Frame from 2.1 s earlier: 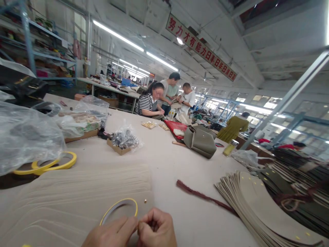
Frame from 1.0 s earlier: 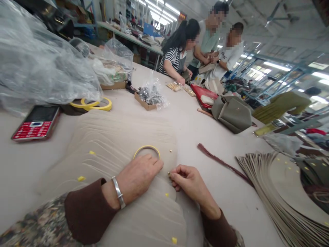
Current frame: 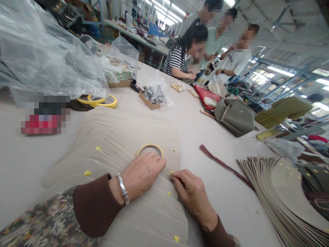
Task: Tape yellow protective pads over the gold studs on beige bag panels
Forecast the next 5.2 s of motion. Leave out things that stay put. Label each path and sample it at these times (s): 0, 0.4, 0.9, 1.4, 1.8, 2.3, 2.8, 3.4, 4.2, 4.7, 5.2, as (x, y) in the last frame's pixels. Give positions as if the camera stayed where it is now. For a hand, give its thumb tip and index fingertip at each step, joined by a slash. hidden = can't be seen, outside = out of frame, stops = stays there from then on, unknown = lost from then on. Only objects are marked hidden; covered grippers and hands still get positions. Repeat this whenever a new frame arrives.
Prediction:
yellow tape roll: (150, 155) (156, 150) (157, 157) (156, 156) (152, 151) (151, 150) (151, 150) (155, 150) (156, 155) (148, 149) (144, 164)
left hand: (158, 167)/(160, 171) (162, 166)/(164, 169) (164, 170)/(172, 160) (164, 169)/(165, 172) (162, 164)/(163, 168) (156, 163)/(159, 166) (157, 162)/(159, 166) (161, 161)/(168, 158) (163, 164)/(163, 170) (156, 159)/(158, 162) (149, 177)/(151, 184)
right hand: (175, 177)/(171, 178) (173, 171)/(170, 174) (176, 169)/(171, 163) (176, 170)/(171, 172) (176, 158)/(176, 162) (174, 158)/(173, 159) (174, 158)/(170, 161) (176, 166)/(172, 164) (170, 162)/(169, 165) (170, 157)/(169, 160) (167, 177)/(169, 181)

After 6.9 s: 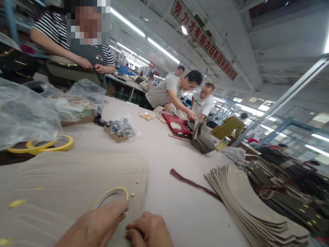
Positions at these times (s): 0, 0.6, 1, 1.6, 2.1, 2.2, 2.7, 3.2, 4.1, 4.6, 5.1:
yellow tape roll: (111, 204) (116, 209) (112, 206) (104, 201) (104, 201) (104, 200) (99, 189) (106, 192) (111, 206) stops
left hand: (118, 216)/(127, 215) (124, 220)/(132, 213) (122, 214)/(124, 220) (114, 216)/(121, 216) (111, 217)/(119, 218) (111, 217)/(119, 217) (110, 200)/(115, 201) (113, 205)/(122, 203) (121, 217)/(122, 226) (118, 228)/(118, 234) (120, 229)/(119, 237)
right hand: (131, 235)/(123, 236) (136, 214)/(129, 221) (136, 211)/(131, 218) (134, 195)/(135, 201) (140, 194)/(139, 192) (138, 198)/(135, 200) (135, 198)/(132, 202) (135, 219)/(130, 221) (134, 215)/(131, 222) (136, 224)/(139, 229) (139, 229)/(135, 239)

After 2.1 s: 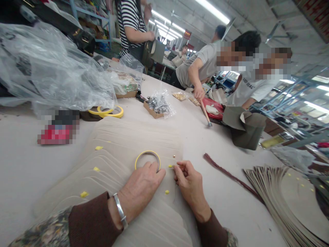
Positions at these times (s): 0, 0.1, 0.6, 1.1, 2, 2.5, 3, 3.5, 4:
yellow tape roll: (148, 163) (148, 162) (144, 153) (150, 157) (155, 169) (153, 168) (153, 169) (152, 170) (152, 167)
left hand: (154, 177)/(159, 179) (154, 177)/(159, 179) (153, 163)/(156, 166) (156, 169)/(162, 169) (163, 180)/(164, 187) (159, 186)/(160, 191) (161, 187)/(160, 193) (159, 186)/(161, 191) (156, 183)/(161, 189)
right hand: (176, 167)/(175, 165) (175, 170)/(172, 170) (171, 168)/(169, 171) (173, 185)/(169, 185) (174, 182)/(171, 186) (173, 189)/(175, 193) (175, 193)/(172, 199) (175, 195)/(173, 198) (171, 189)/(169, 193)

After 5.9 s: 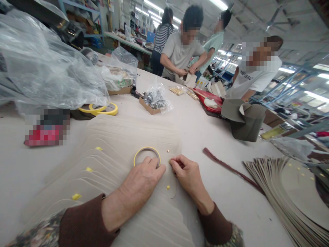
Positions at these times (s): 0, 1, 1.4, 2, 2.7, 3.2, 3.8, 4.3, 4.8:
yellow tape roll: (147, 159) (141, 147) (148, 159) (147, 160) (146, 156) (143, 158) (144, 158) (143, 159) (148, 159)
left hand: (155, 172)/(159, 174) (147, 158)/(152, 160) (156, 168)/(165, 156) (156, 170)/(157, 177) (154, 169)/(157, 171) (151, 170)/(155, 173) (153, 171)/(156, 173) (153, 171)/(156, 174) (156, 168)/(165, 160)
right hand: (172, 161)/(170, 162) (168, 183)/(165, 188) (168, 169)/(162, 165) (167, 171)/(164, 174) (167, 164)/(165, 165) (167, 171)/(169, 174) (165, 175)/(164, 172) (165, 175)/(162, 177) (169, 171)/(166, 176)

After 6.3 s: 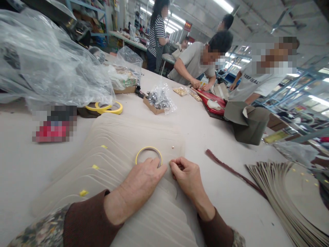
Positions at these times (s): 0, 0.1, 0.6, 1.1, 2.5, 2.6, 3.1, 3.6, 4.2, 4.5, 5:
yellow tape roll: (149, 158) (149, 159) (147, 148) (147, 147) (151, 156) (151, 155) (150, 157) (150, 158) (154, 160) stops
left hand: (156, 173)/(161, 175) (155, 173)/(160, 175) (155, 159)/(158, 162) (154, 158)/(158, 160) (159, 170)/(160, 173) (160, 171)/(160, 173) (160, 170)/(160, 174) (159, 170)/(160, 173) (165, 169)/(174, 160) (168, 172)/(172, 165) (163, 167)/(166, 173)
right hand: (172, 163)/(170, 167) (172, 162)/(170, 166) (173, 164)/(170, 166) (172, 178)/(168, 181) (173, 170)/(172, 173) (172, 171)/(172, 175) (172, 172)/(169, 169) (173, 174)/(169, 175) (175, 172)/(171, 175) (174, 171)/(169, 170) (175, 169)/(171, 172)

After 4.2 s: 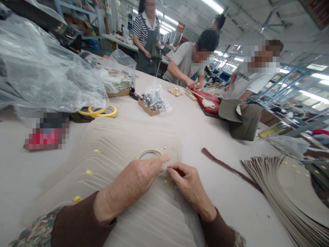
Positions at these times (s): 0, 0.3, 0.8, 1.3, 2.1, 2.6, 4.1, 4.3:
yellow tape roll: (149, 161) (151, 163) (151, 161) (150, 159) (149, 159) (144, 141) (153, 160) (147, 156)
left hand: (161, 169)/(169, 160) (163, 172)/(167, 165) (159, 167)/(161, 173) (158, 173)/(160, 175) (157, 173)/(160, 175) (151, 150)/(154, 152) (161, 168)/(162, 174) (156, 167)/(158, 170)
right hand: (171, 172)/(167, 175) (169, 171)/(164, 171) (170, 169)/(167, 172) (171, 158)/(171, 161) (170, 159)/(168, 162) (170, 160)/(168, 163) (168, 159)/(168, 164) (167, 161)/(167, 164)

